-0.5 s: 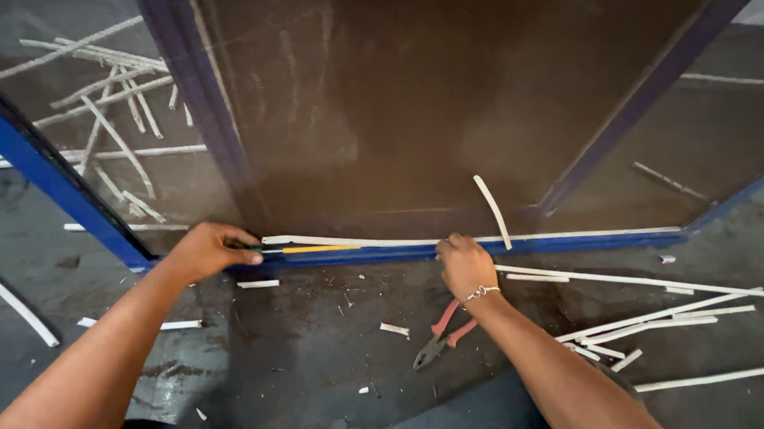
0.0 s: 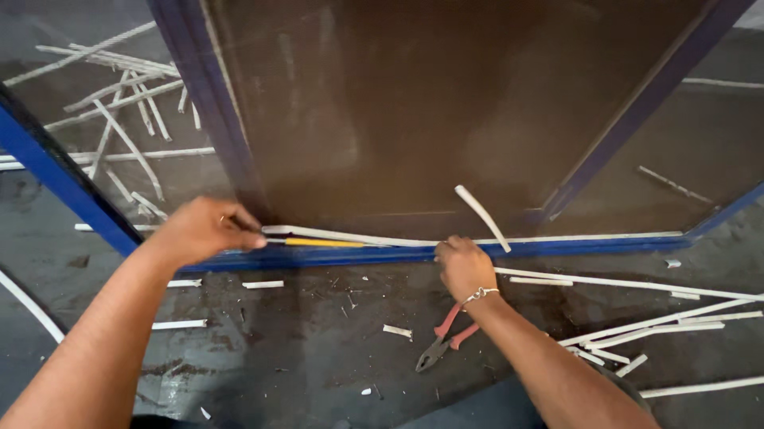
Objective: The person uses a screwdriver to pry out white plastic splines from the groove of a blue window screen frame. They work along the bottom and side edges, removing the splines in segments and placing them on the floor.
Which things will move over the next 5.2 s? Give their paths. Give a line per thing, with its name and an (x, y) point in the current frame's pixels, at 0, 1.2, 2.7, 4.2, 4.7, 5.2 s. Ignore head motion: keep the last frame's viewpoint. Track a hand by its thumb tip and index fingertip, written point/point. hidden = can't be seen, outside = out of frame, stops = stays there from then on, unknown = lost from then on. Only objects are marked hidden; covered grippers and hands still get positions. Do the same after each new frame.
green-handled screwdriver: (298, 242) (304, 239) (364, 222) (310, 220) (308, 217) (296, 214)
short white plastic spline: (485, 216) (442, 237) (407, 308) stops
long white plastic spline: (352, 237) (343, 229) (382, 197) (458, 176) (478, 230) (405, 251)
left hand: (261, 243)/(255, 230) (271, 241)/(249, 224) (365, 226)/(348, 143) (259, 193)/(259, 192) (252, 186)/(256, 190) (240, 182)/(246, 187)
right hand: (443, 264)/(440, 258) (428, 246)/(431, 231) (399, 245)/(409, 217) (438, 214)/(451, 208) (484, 233)/(480, 231) (440, 258)/(440, 237)

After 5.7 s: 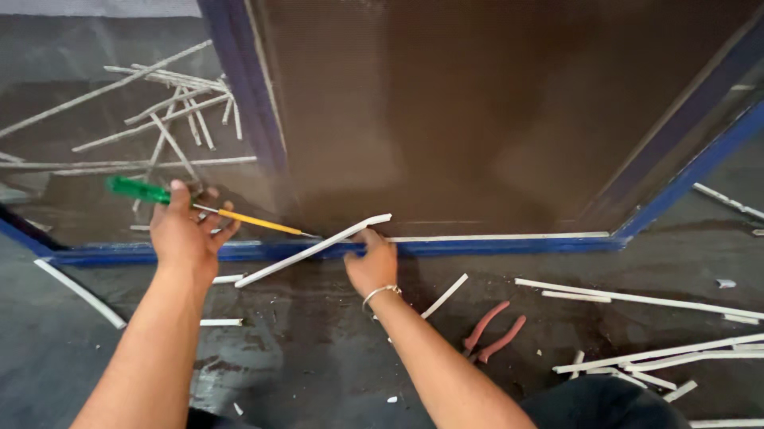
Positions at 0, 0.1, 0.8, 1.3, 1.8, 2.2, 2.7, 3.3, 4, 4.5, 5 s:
green-handled screwdriver: (217, 211) (218, 207) (315, 208) (327, 206) (360, 196) (420, 169) (420, 172) (407, 167) (397, 176) (395, 180) (400, 243)
red-handled pliers: (485, 341) (485, 341) (467, 360) (458, 339) (468, 270) (703, 42) hidden (494, 265) (529, 376) stops
long white plastic spline: (314, 249) (311, 251) (438, 295) stops
left hand: (179, 183)/(194, 188) (183, 181)/(195, 183) (300, 186)/(305, 182) (325, 189)/(332, 186) (372, 190)/(372, 191) (444, 160)/(441, 161) (442, 157)/(442, 160) (428, 150)/(432, 153) (416, 116)/(420, 146) (410, 137)/(415, 160) (400, 243)/(409, 249)
right hand: (351, 247)/(355, 237) (351, 227)/(351, 229) (498, 356)/(475, 312) (478, 346)/(483, 326) (493, 276)/(485, 272) (603, 100)/(624, 71) (517, 114)/(507, 80) (502, 242)/(501, 229) (421, 248)/(431, 241) (497, 161)/(518, 146) outside

